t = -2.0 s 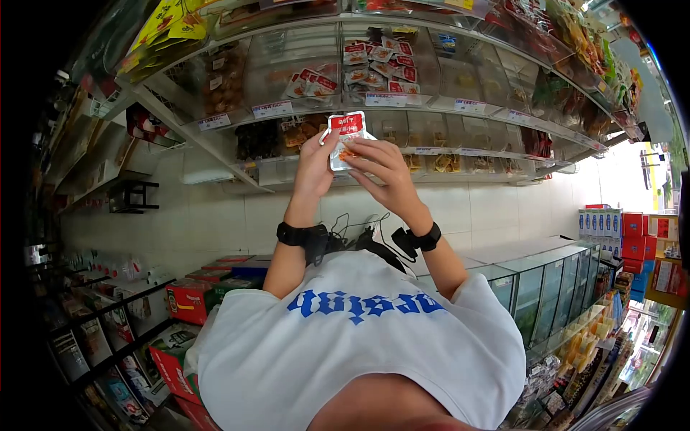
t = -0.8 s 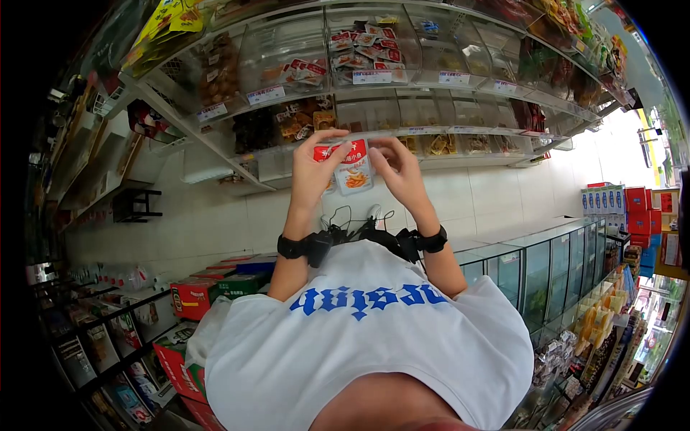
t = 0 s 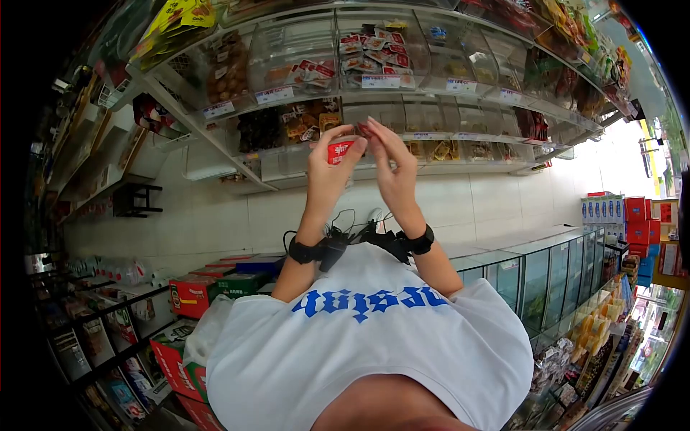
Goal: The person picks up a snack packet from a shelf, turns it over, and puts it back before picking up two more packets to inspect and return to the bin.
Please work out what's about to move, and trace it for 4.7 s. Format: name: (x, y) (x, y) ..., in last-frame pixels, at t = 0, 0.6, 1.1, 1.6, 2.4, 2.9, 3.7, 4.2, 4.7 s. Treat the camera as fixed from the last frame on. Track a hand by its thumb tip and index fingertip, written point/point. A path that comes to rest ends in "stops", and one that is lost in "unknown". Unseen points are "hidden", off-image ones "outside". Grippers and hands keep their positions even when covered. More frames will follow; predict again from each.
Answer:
red and silver snack packet: (363, 142) (366, 155) (374, 161) (391, 137) (363, 163) (368, 171) (384, 179) (376, 183) (403, 155)
red and silver snack packet: (340, 157) (327, 163) (325, 170) (321, 160) (328, 176) (330, 177) (352, 181) (346, 175) (340, 170)
left hand: (356, 140)/(347, 128) (350, 144)/(347, 141) (348, 151)/(340, 139) (354, 145)/(337, 123) (355, 154)/(350, 151) (356, 161)/(354, 163) (378, 166)/(379, 172) (364, 155)/(373, 168) (365, 158)/(361, 150)
right hand: (374, 143)/(373, 123) (375, 148)/(372, 140) (393, 156)/(382, 150) (390, 158)/(392, 137) (376, 169)/(373, 174) (380, 162)/(377, 166) (390, 150)/(372, 146) (381, 160)/(370, 141) (397, 154)/(405, 129)

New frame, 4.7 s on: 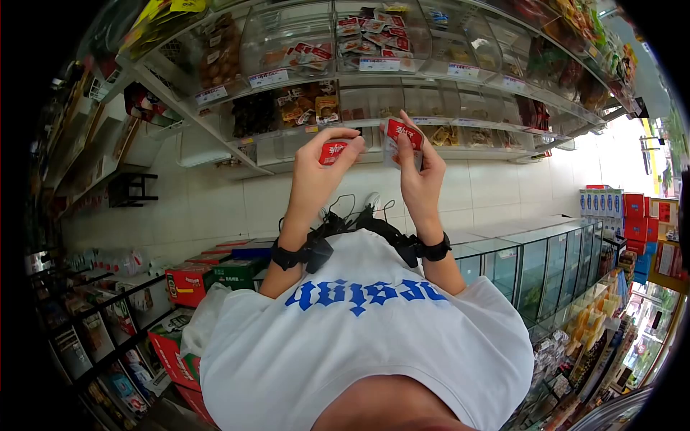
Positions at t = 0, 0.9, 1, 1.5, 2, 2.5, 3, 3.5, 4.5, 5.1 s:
red and silver snack packet: (402, 141) (372, 151) (376, 145) (365, 147) (369, 136) (384, 155) (356, 123) (316, 74) (320, 59) (320, 59)
red and silver snack packet: (335, 156) (332, 158) (336, 155) (329, 157) (338, 156) (347, 169) (326, 150) (300, 98) (306, 94) (340, 114)
left hand: (362, 144)/(358, 135) (361, 146)/(359, 141) (361, 141)/(358, 134) (353, 135)/(357, 138) (360, 139)/(357, 137) (376, 166)/(370, 168) (349, 138)/(351, 143) (316, 82)/(317, 85) (287, 70)/(289, 70) (327, 129)/(321, 106)
right hand: (396, 140)/(405, 114) (384, 146)/(379, 136) (388, 145)/(384, 131) (380, 143)/(382, 134) (384, 144)/(377, 147) (401, 130)/(392, 130) (370, 132)/(364, 130) (331, 80)/(334, 67) (315, 106)/(307, 108) (354, 111)/(353, 112)

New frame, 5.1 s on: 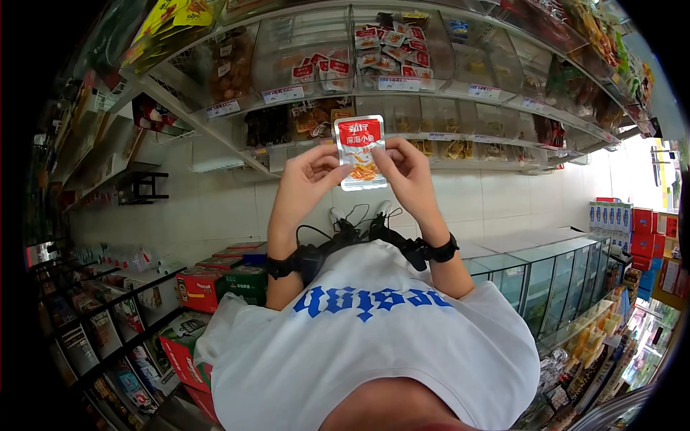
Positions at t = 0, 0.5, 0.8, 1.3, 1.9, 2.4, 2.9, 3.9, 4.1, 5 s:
red and silver snack packet: (361, 153) (414, 171) (396, 159) (387, 167) (378, 210) (377, 210) (381, 212) (386, 190) (372, 181) (391, 205)
left hand: (348, 170)/(342, 143) (392, 182)/(381, 133) (399, 158)/(400, 150) (381, 165)/(384, 167) (382, 215)/(383, 205) (385, 213)/(378, 209) (388, 215)/(380, 210) (372, 191)/(360, 176) (391, 198)/(386, 178) (383, 203)/(383, 207)
right hand: (377, 152)/(374, 151) (429, 165)/(427, 161) (405, 190)/(410, 169) (403, 185)/(394, 185) (394, 192)/(386, 189) (393, 196)/(393, 183) (389, 192)/(383, 182) (403, 190)/(393, 175) (386, 192)/(386, 168) (404, 181)/(397, 179)

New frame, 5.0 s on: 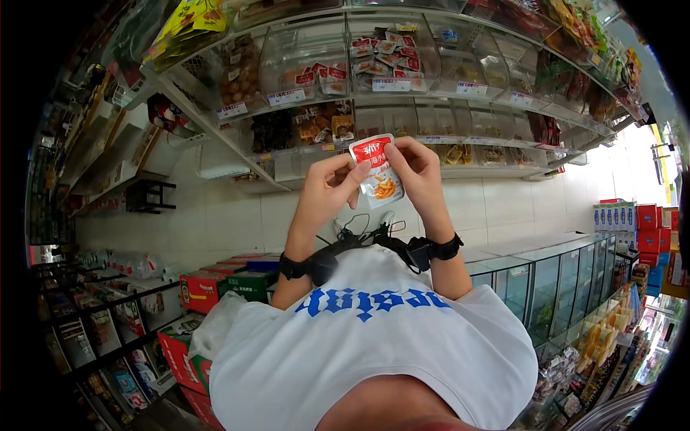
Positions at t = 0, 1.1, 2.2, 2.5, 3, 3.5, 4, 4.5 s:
red and silver snack packet: (377, 171) (368, 150) (341, 153) (358, 164) (365, 154) (367, 153) (369, 160) (375, 152)
left hand: (368, 166)/(370, 174) (353, 147)/(359, 144) (349, 147)/(358, 150) (351, 144)/(356, 166) (361, 152)/(364, 174) (359, 152)/(363, 163) (351, 161)/(361, 178) (346, 148)/(356, 169)
right hand: (388, 149)/(383, 150) (378, 149)/(387, 127) (356, 173)/(356, 144) (362, 172)/(363, 159) (391, 150)/(382, 150) (396, 150)/(386, 150) (407, 150)/(390, 159) (389, 160)/(380, 153)

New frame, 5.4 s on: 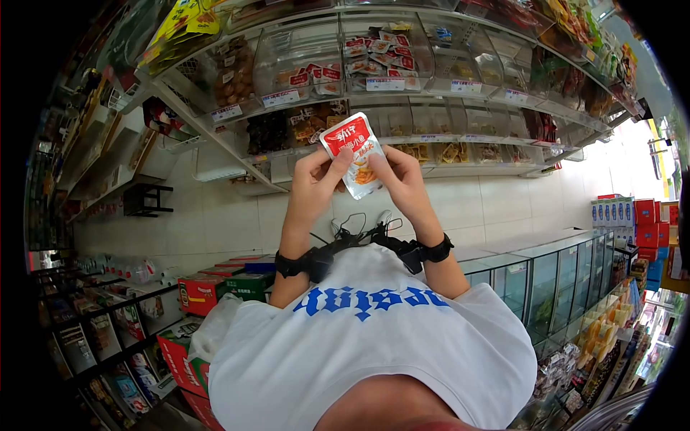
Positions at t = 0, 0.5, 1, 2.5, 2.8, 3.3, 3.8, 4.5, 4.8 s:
red and silver snack packet: (356, 155) (375, 166) (374, 188) (370, 175) (380, 182) (389, 174) (379, 158) (361, 172) (367, 168)
left hand: (347, 151)/(357, 157) (373, 171)/(376, 168) (372, 182)/(368, 184) (364, 163)/(368, 174) (376, 178)/(372, 182) (378, 179)/(367, 184) (364, 164)/(364, 164) (351, 153)/(347, 167) (359, 162)/(362, 176)
right hand: (373, 156)/(367, 158) (385, 148)/(382, 156) (383, 161)/(385, 165) (380, 162)/(369, 169) (381, 163)/(373, 173) (379, 153)/(377, 167) (385, 153)/(374, 164) (364, 172)/(363, 174) (377, 158)/(365, 166)

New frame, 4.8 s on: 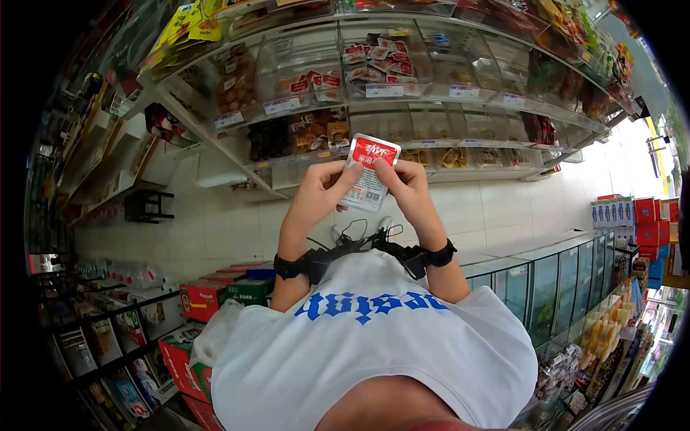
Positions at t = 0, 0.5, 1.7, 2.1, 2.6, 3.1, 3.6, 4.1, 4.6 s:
red and silver snack packet: (368, 173) (358, 192) (348, 165) (337, 159) (345, 165) (372, 165) (380, 192) (384, 200) (383, 182)
left hand: (360, 167)/(363, 181) (360, 173)/(366, 183) (334, 146)/(351, 154) (318, 143)/(337, 152) (332, 145)/(345, 157) (367, 175)/(371, 173) (379, 182)/(376, 194) (388, 210)/(384, 205) (392, 205)/(383, 184)
right hand: (378, 164)/(366, 171) (361, 197)/(361, 199) (355, 178)/(350, 191) (340, 196)/(342, 211) (359, 183)/(360, 201) (384, 157)/(372, 170) (385, 162)/(374, 173) (380, 166)/(390, 180) (377, 166)/(378, 177)

